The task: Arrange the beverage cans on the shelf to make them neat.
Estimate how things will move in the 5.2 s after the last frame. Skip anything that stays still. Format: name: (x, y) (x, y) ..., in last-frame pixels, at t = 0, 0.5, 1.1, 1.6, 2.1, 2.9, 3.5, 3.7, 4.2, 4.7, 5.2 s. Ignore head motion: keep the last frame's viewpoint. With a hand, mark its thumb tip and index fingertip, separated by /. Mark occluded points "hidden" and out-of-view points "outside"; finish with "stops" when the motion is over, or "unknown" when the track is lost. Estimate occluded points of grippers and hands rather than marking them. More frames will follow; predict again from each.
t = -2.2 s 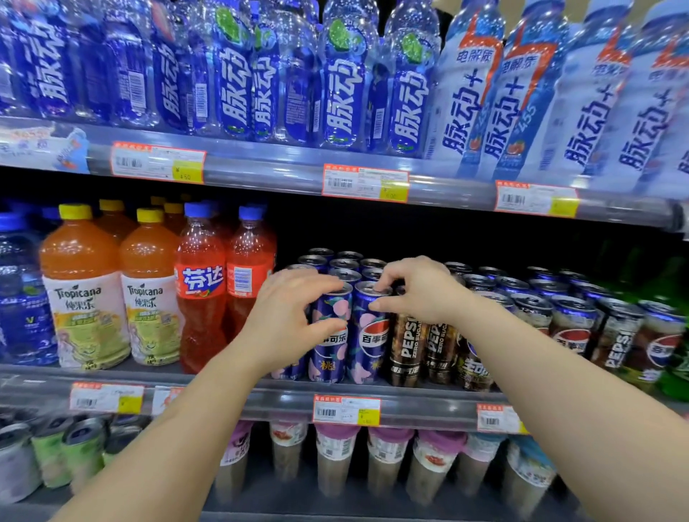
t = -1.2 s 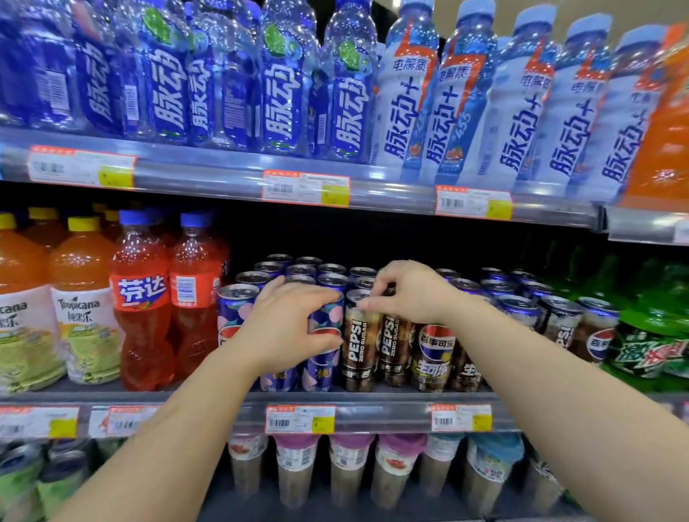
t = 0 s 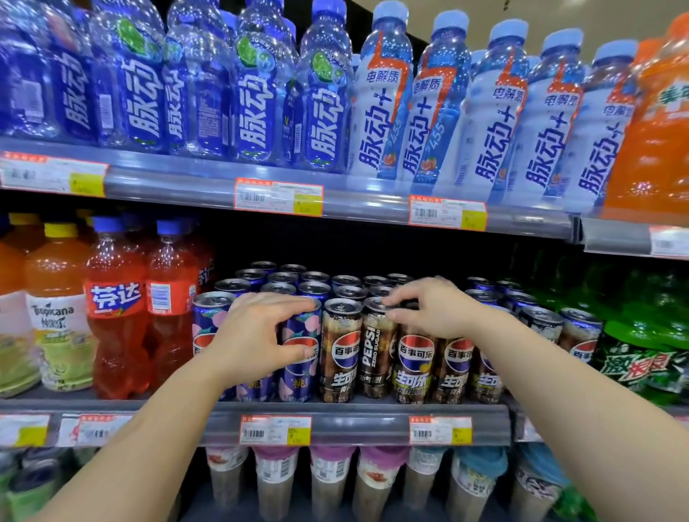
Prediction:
black-rimmed brown Pepsi can: (377, 348) (378, 349) (379, 350) (387, 354) (398, 353) (421, 343) stops
blue-rimmed lemon Pepsi can: (489, 371) (489, 371) (489, 371) (489, 371) (489, 371) (518, 355) (492, 355) stops
black-rimmed brown Pepsi can: (540, 326) (540, 326) (540, 326) (540, 326) (540, 326) (540, 326) (539, 355) (538, 355) (542, 357) (540, 363) (540, 363)
blue-rimmed lemon Pepsi can: (579, 337) (579, 337) (579, 337) (579, 337) (579, 337) (579, 337) (579, 337) (579, 337) (579, 337) (582, 357) (581, 359)
left hand: (315, 349)/(319, 299) (310, 351)/(317, 299) (331, 345)/(324, 292) (412, 351)/(401, 302) (417, 350)/(403, 303) (459, 365)/(466, 319) (500, 347)/(472, 295) (481, 300)/(470, 287) (467, 295)/(465, 287) (473, 294)/(473, 289) (477, 296)/(473, 291)
right hand: (383, 308)/(380, 301) (378, 313)/(372, 300) (419, 319)/(411, 305) (436, 310)/(419, 290) (461, 320)/(450, 304) (498, 326)/(481, 302) (542, 332)/(528, 307) (535, 329)/(534, 311) (538, 321)/(533, 312) (577, 335)/(557, 309) (576, 335)/(560, 313)

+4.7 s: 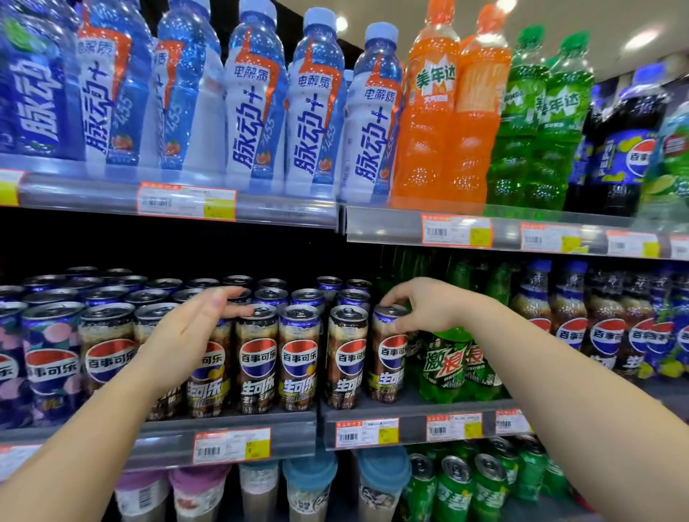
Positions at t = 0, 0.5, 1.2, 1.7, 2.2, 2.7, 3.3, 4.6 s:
blue and pink peach Pepsi can: (6, 366) (6, 366) (6, 366) (6, 366) (6, 366) (6, 366) (6, 366) outside
black-rimmed brown Pepsi can: (156, 339) (156, 339) (156, 339) (156, 339) (156, 339) (156, 339) (145, 359) (148, 386)
blue-rimmed lemon Pepsi can: (208, 368) (208, 368) (208, 368) (208, 368) (208, 368) (204, 357) (185, 334) (185, 334)
black-rimmed brown Pepsi can: (256, 358) (256, 358) (256, 358) (255, 357) (256, 359) (239, 337) stops
blue-rimmed lemon Pepsi can: (299, 357) (299, 357) (299, 357) (289, 348) stops
blue-rimmed lemon Pepsi can: (389, 353) (386, 355) (390, 336) stops
left hand: (216, 289)/(246, 285) (220, 290)/(247, 287) (227, 292)/(249, 293) (223, 287)/(239, 278) (183, 348)/(177, 296) (127, 356)/(133, 295) (98, 366)/(98, 296) outside
right hand: (385, 330)/(381, 304) (384, 330)/(382, 308) (275, 337)/(288, 304) (232, 340)/(250, 295) (217, 333)/(233, 288) (180, 336)/(209, 296) (135, 332)/(173, 303) outside/(53, 298)

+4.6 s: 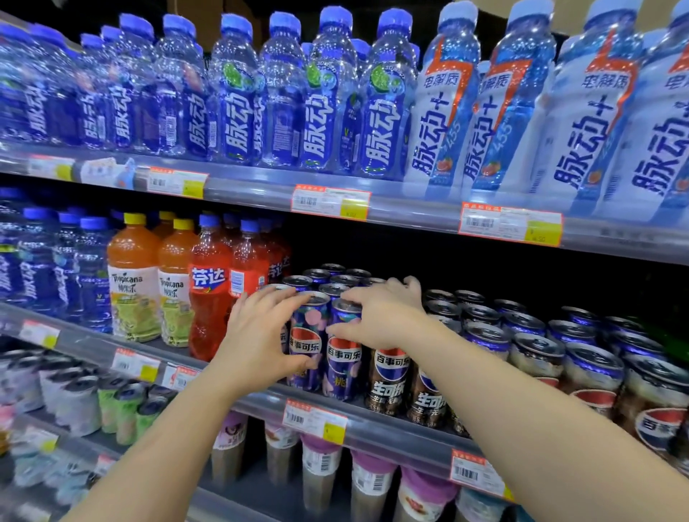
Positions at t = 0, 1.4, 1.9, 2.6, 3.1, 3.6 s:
left hand: (318, 363)/(308, 289) (284, 344)/(285, 278) (281, 344)/(284, 279) (281, 344)/(285, 280) (269, 344)/(282, 291) (280, 340)/(274, 278)
right hand: (324, 324)/(343, 294) (294, 306)/(313, 294) (328, 319)/(350, 294) (312, 316)/(339, 285) (300, 325)/(314, 287) (303, 322)/(318, 278)

